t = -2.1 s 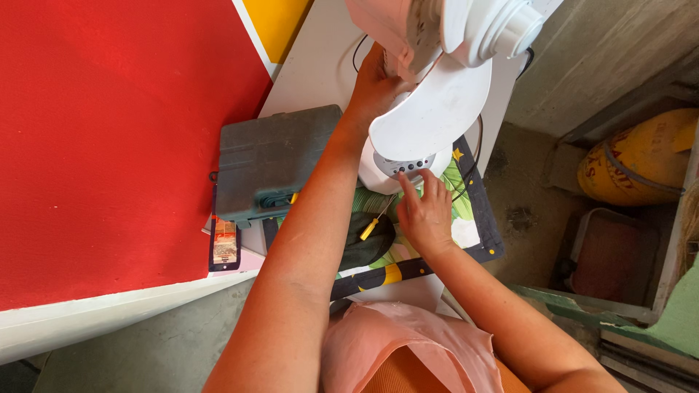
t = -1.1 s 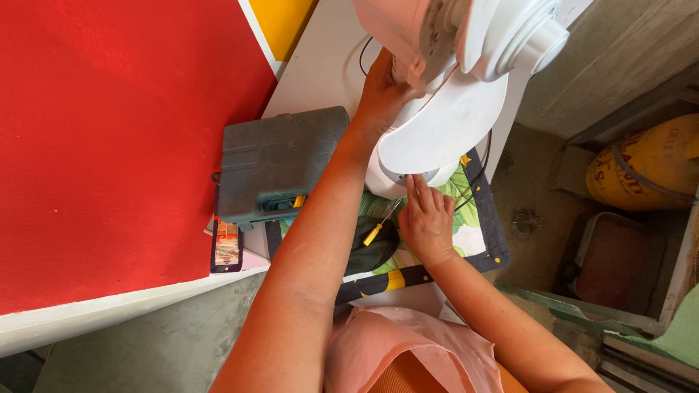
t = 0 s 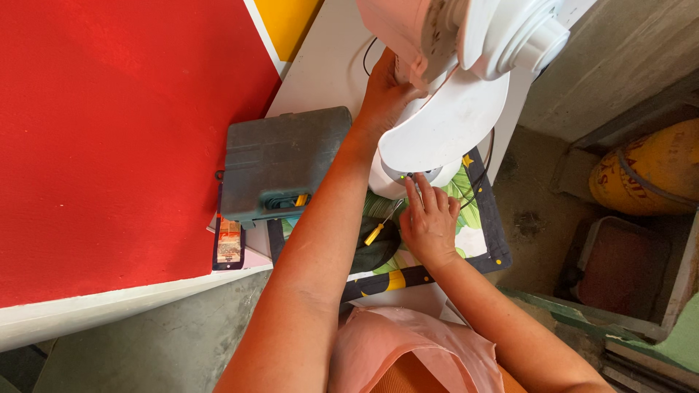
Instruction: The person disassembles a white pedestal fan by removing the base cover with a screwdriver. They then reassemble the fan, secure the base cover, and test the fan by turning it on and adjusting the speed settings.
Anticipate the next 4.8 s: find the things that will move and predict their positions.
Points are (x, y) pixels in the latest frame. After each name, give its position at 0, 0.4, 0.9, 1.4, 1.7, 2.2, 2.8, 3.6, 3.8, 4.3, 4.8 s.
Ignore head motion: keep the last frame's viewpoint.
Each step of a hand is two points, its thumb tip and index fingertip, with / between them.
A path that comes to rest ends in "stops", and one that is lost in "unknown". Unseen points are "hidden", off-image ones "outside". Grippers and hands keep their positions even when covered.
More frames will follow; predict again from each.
white electric fan: (443, 100) (445, 100) (442, 99) (441, 99) (441, 98) (437, 99) (428, 100) stops
left hand: (427, 91)/(421, 43) (426, 89)/(423, 45) (425, 89)/(421, 44) (423, 90)/(419, 44) (423, 88)/(421, 46) (423, 90)/(417, 45) (422, 86)/(417, 48) (426, 84)/(415, 47) (419, 88)/(416, 46) (420, 84)/(417, 49) (424, 76)/(419, 47)
right hand: (412, 209)/(409, 179) (410, 211)/(408, 181) (409, 212)/(408, 184) (411, 211)/(408, 181) (411, 210)/(407, 178) (424, 202)/(429, 172) (428, 198)/(431, 171) (424, 200)/(423, 175) stops

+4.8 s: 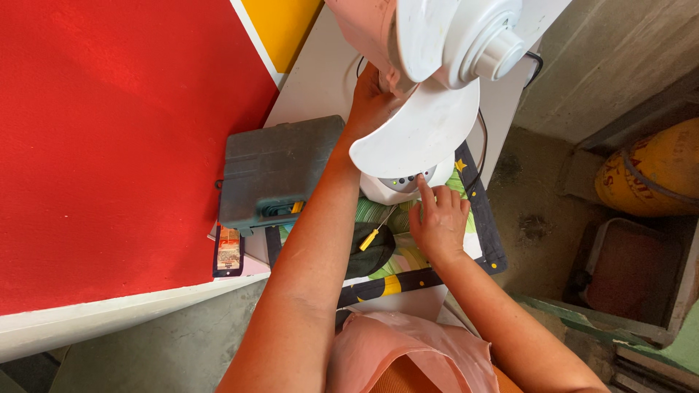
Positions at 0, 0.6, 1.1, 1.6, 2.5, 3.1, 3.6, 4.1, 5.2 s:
right hand: (419, 205)/(420, 177) (428, 204)/(441, 174) (433, 217)/(435, 206) (440, 194)/(447, 174) (428, 169)/(452, 154) (420, 170)/(437, 145) (424, 165)/(416, 156) (420, 164)/(425, 150) (410, 155)/(408, 135)

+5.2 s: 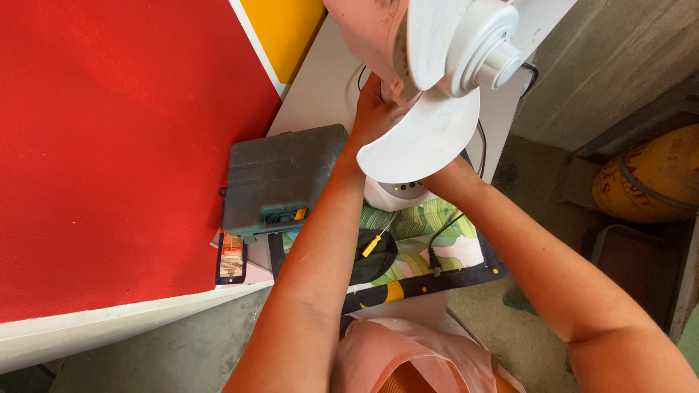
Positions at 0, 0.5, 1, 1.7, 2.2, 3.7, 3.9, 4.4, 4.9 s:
left hand: (417, 97)/(406, 62) (414, 98)/(404, 61) (418, 93)/(407, 58) (416, 93)/(404, 60) (414, 93)/(402, 61) (410, 95)/(396, 83) (407, 102)/(400, 79) (409, 106)/(401, 68) (412, 110)/(403, 70)
right hand: (409, 160)/(406, 141) (447, 148)/(450, 134) (431, 161)/(439, 141) (499, 187)/(503, 191) (487, 179)/(487, 182) (406, 202)/(404, 180) (399, 203)/(394, 182) (404, 205)/(396, 181) (405, 214)/(398, 189)

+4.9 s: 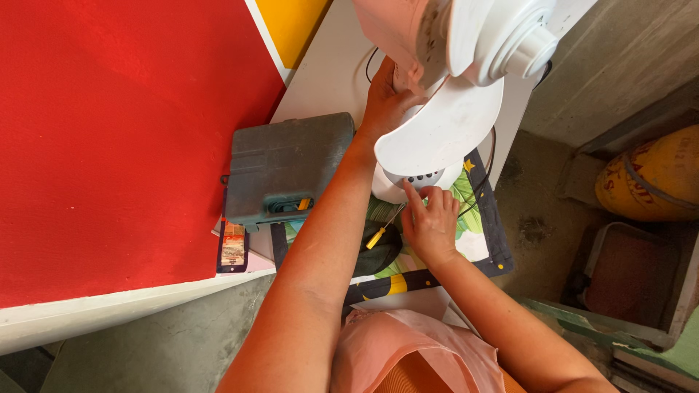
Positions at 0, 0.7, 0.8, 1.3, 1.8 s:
left hand: (425, 99)/(417, 55) (424, 97)/(418, 55) (422, 97)/(416, 54) (417, 124)/(391, 82) (386, 237)/(380, 231)

